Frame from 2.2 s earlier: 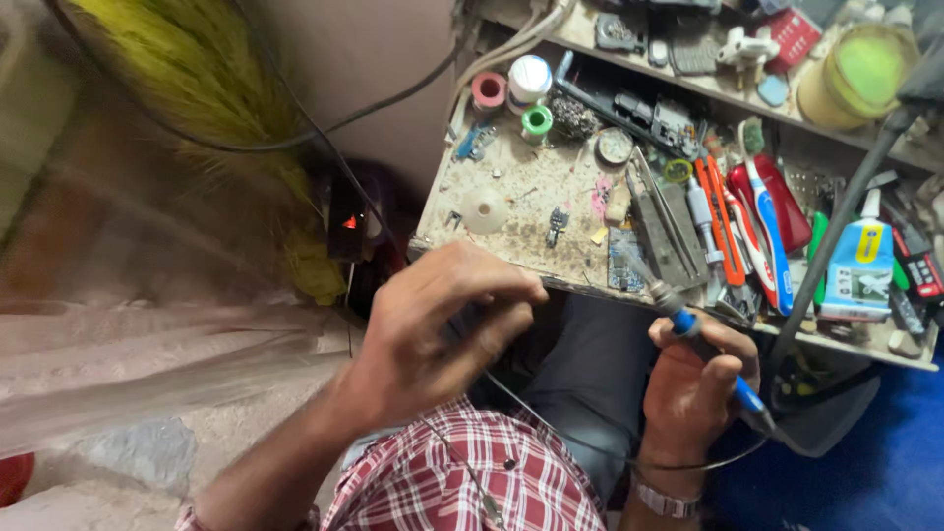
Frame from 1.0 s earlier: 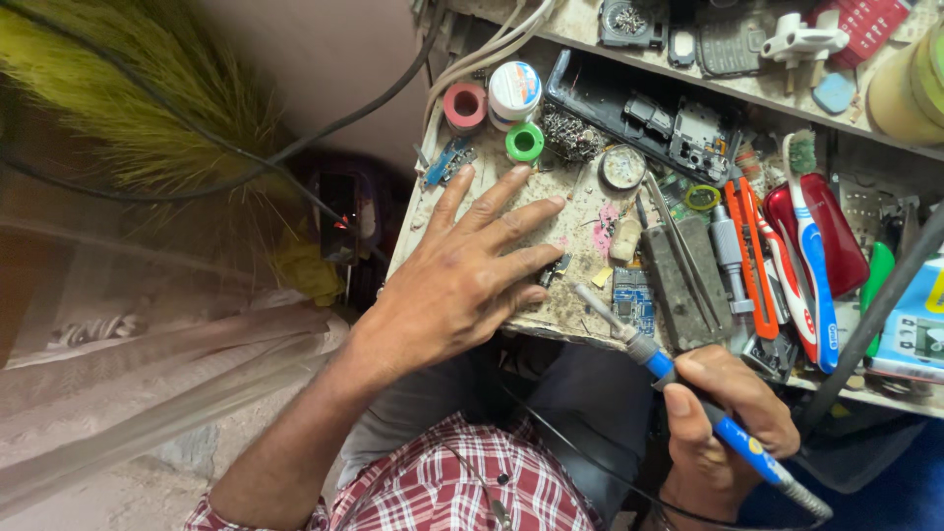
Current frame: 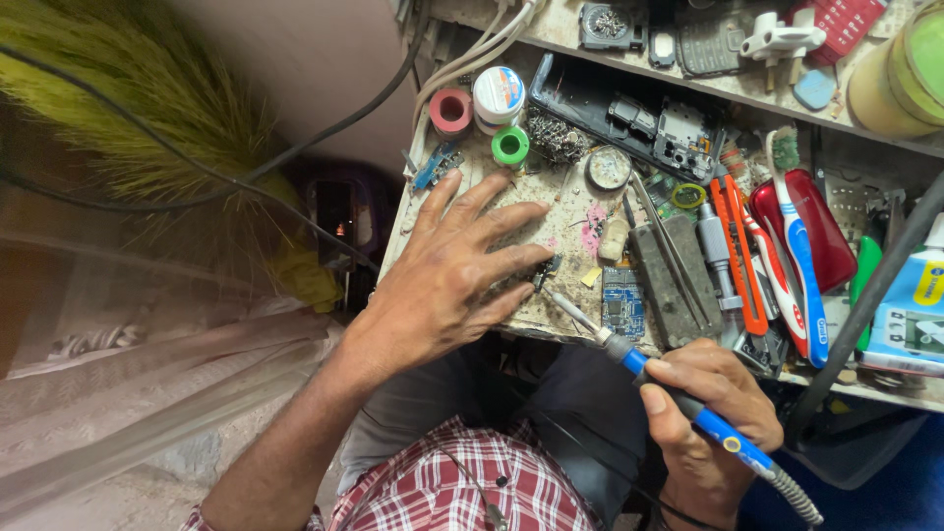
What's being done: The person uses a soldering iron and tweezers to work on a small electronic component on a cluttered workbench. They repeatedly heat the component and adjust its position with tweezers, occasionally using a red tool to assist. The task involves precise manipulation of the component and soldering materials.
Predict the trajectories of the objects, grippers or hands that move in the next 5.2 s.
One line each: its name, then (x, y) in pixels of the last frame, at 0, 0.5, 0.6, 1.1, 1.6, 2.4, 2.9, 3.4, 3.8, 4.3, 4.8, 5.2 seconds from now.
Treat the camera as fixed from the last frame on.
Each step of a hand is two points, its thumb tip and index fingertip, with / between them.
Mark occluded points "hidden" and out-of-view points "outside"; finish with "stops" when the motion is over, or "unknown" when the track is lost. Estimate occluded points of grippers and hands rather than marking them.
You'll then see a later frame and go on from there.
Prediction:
blue soldering iron: (676, 395) (677, 392) (677, 393) (674, 392) (672, 391) (674, 393) (673, 395) (671, 396) (681, 399) (693, 395) stops
left hand: (529, 296)/(552, 251) (529, 294)/(550, 251) (528, 295)/(549, 252) (528, 295)/(549, 252) (531, 296)/(550, 251) (529, 294)/(550, 251) (530, 294)/(548, 253) (528, 294)/(548, 255) (526, 292)/(544, 259) (294, 280)/(284, 266) (361, 270)/(330, 237) (352, 254)/(297, 233)
right hand: (642, 388)/(655, 366) (653, 378)/(661, 360) (652, 379)/(660, 361) (651, 379)/(660, 360) (648, 380)/(657, 362) (647, 381)/(657, 363) (643, 379)/(656, 361) (644, 379)/(654, 357) (656, 382)/(662, 366) (674, 385)/(676, 364) (680, 392)/(682, 368) (679, 391)/(680, 369)

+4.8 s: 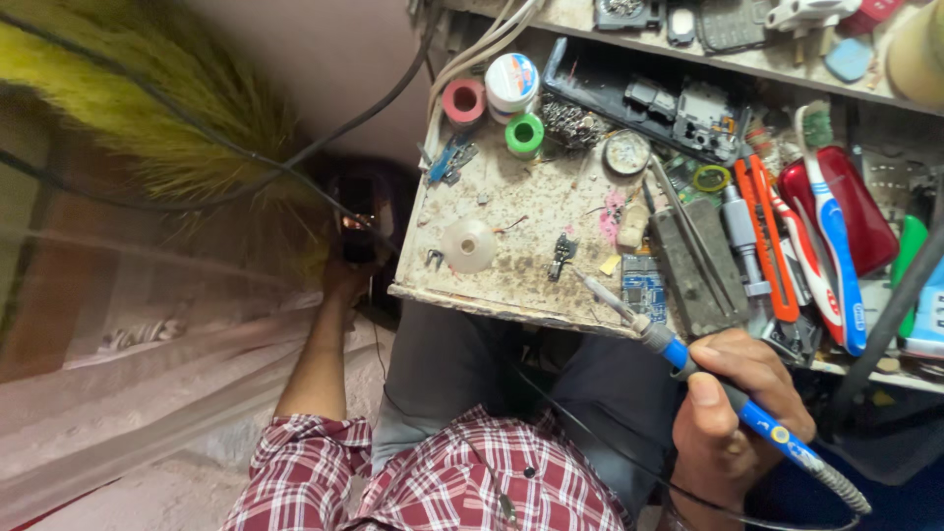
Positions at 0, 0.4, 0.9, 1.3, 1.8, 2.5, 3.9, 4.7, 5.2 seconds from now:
blue soldering iron: (717, 386) (716, 389) (714, 391) (709, 388) (714, 391) (736, 373) (729, 374) (774, 339) (774, 300)
orange smartphone: (357, 218) (353, 210) (366, 218) (376, 218) (373, 223) (369, 241) (391, 267) (394, 300) (409, 301)
left hand: (382, 264)/(351, 232) (373, 248)/(319, 229) (369, 254)/(337, 225) (387, 257)/(371, 236) (387, 258)/(364, 230) (389, 264)/(351, 231) (406, 285)/(368, 247) (399, 312)/(371, 276) (361, 305)/(355, 288)
right hand: (700, 382)/(703, 358) (700, 381)/(701, 359) (697, 383)/(698, 361) (692, 381)/(693, 359) (694, 380)/(698, 358) (724, 370)/(729, 355) (712, 375)/(717, 356) (784, 336)/(778, 328) (776, 299)/(783, 291)

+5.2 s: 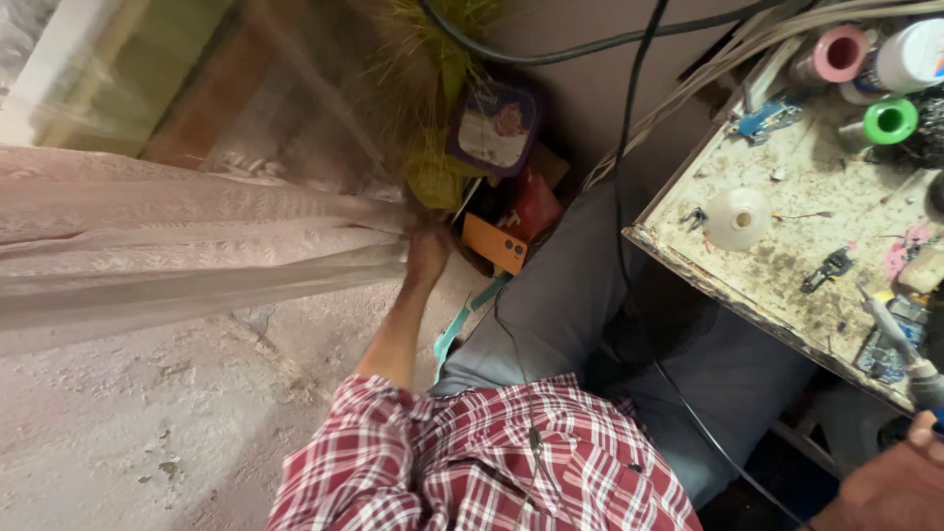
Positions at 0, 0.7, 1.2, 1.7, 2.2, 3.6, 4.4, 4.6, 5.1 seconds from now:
blue soldering iron: (932, 404) (940, 484) (924, 474) (925, 471) (924, 470) (916, 460) (917, 458) (920, 457) (930, 462)
left hand: (447, 227)/(448, 208) (726, 305)/(785, 286) (806, 298)/(869, 261) (810, 297)/(858, 264) (804, 305)/(854, 263) (807, 304)/(856, 267) (808, 305)/(857, 268) (808, 304)/(857, 267) (803, 304)/(849, 267)
right hand: (943, 405)/(943, 399) (915, 467)/(922, 445) (886, 451)/(933, 436) (872, 447)/(921, 435) (873, 448)/(922, 433) (878, 444)/(908, 427) (879, 441)/(909, 424) (883, 440)/(917, 421) (888, 444)/(916, 427)

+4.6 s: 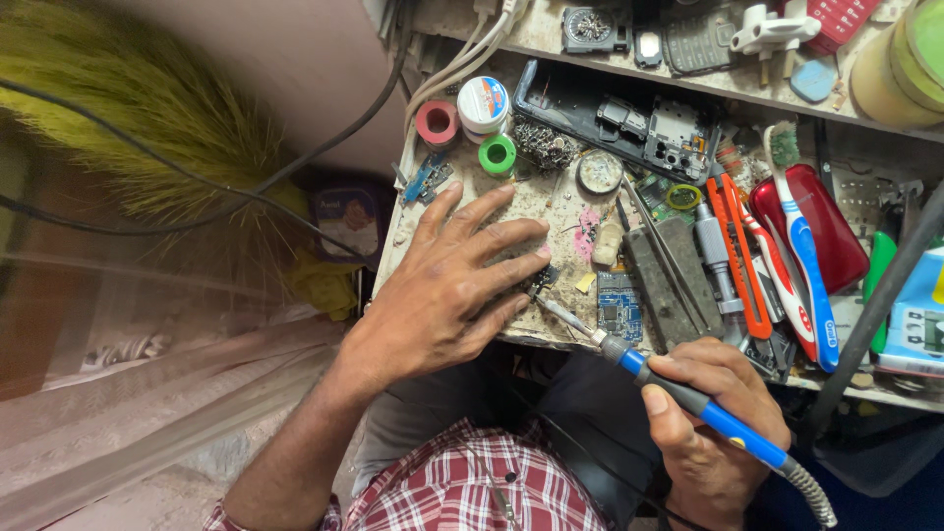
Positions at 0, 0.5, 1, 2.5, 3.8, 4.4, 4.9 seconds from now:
blue soldering iron: (676, 391) (683, 392) (678, 390) (701, 397) (489, 427) (468, 417) (450, 420)
left hand: (527, 304)/(547, 258) (527, 304)/(547, 260) (527, 305)/(545, 262) (527, 306)/(546, 262) (503, 456)/(527, 408) (495, 430)/(493, 391) (470, 425)/(478, 397)
right hand: (646, 388)/(665, 359) (649, 390)/(666, 365) (647, 389)/(663, 365) (674, 394)/(686, 370) (716, 427)/(740, 407) (699, 290)/(722, 287) (837, 290)/(851, 285)

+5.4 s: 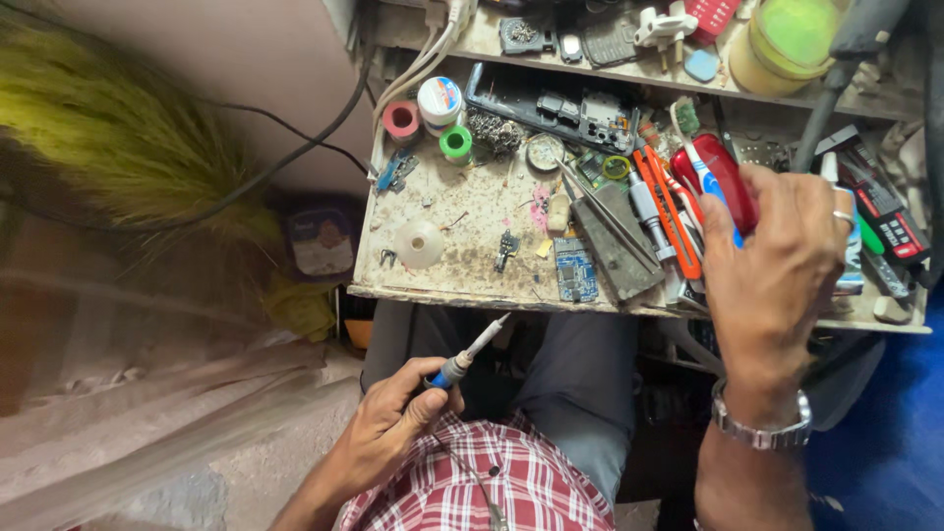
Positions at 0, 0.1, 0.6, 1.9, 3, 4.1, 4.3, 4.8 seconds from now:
blue soldering iron: (426, 392) (422, 396) (428, 400) (440, 428) (426, 403) (433, 400) (431, 400) (425, 401)
orange utility knife: (667, 212) (667, 212) (654, 208) (721, 336) (588, 344) (541, 344) (540, 338) (530, 333)
left hand: (442, 395)/(454, 378) (439, 393)/(452, 377) (445, 398)/(461, 377) (463, 431)/(466, 408) (447, 396)/(435, 373) (425, 375)/(453, 383) (423, 372)/(454, 388) (422, 380)/(447, 393)
right hand: (712, 210)/(733, 195) (690, 218)/(707, 211) (648, 213)/(666, 209) (778, 359)/(806, 372) (586, 362)/(568, 331) (564, 347)/(546, 316) (559, 342)/(542, 312) (547, 336)/(534, 305)

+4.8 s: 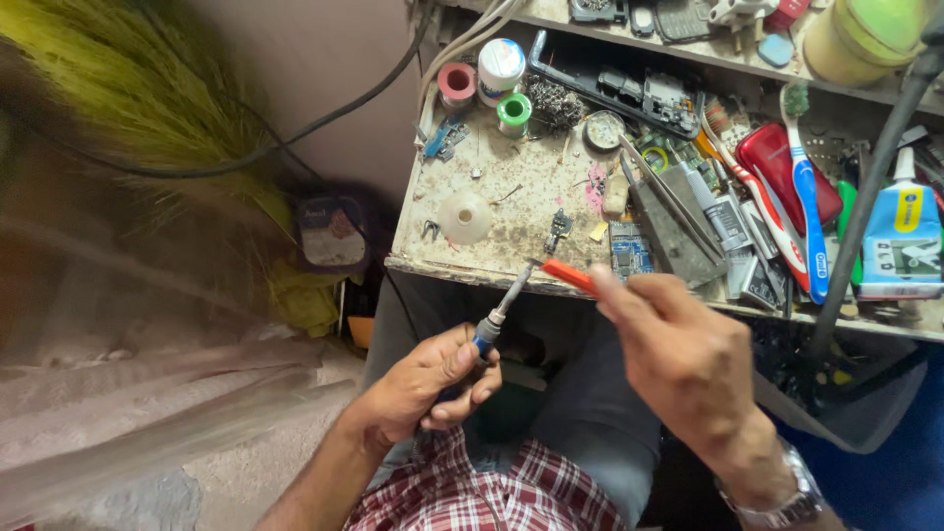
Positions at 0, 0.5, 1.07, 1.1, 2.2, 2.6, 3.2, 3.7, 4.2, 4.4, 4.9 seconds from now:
blue soldering iron: (466, 363) (464, 361) (469, 369) (475, 372) (606, 340) (597, 358) (580, 322) (581, 315) (560, 317) (562, 311) (558, 303)
orange utility knife: (596, 288) (614, 259) (788, 179) (793, 181) (792, 210) stops
left hand: (467, 339)/(487, 358) (463, 337)/(494, 359) (469, 368)/(479, 314) (470, 373)/(471, 307) (592, 407)/(564, 359) (578, 374)/(598, 345) (574, 337)/(600, 303) (596, 362)/(636, 357) (551, 328)/(603, 325) (544, 310)/(603, 307) (563, 338)/(608, 335)
right hand: (612, 292)/(606, 256) (622, 283)/(613, 244) (786, 207)/(822, 148) (786, 212)/(822, 157) (572, 348)/(582, 318) (562, 374)/(595, 354) (599, 420)/(633, 403) (596, 426)/(633, 403) (583, 423)/(620, 402) (599, 421)/(634, 392) (616, 424)/(637, 383)

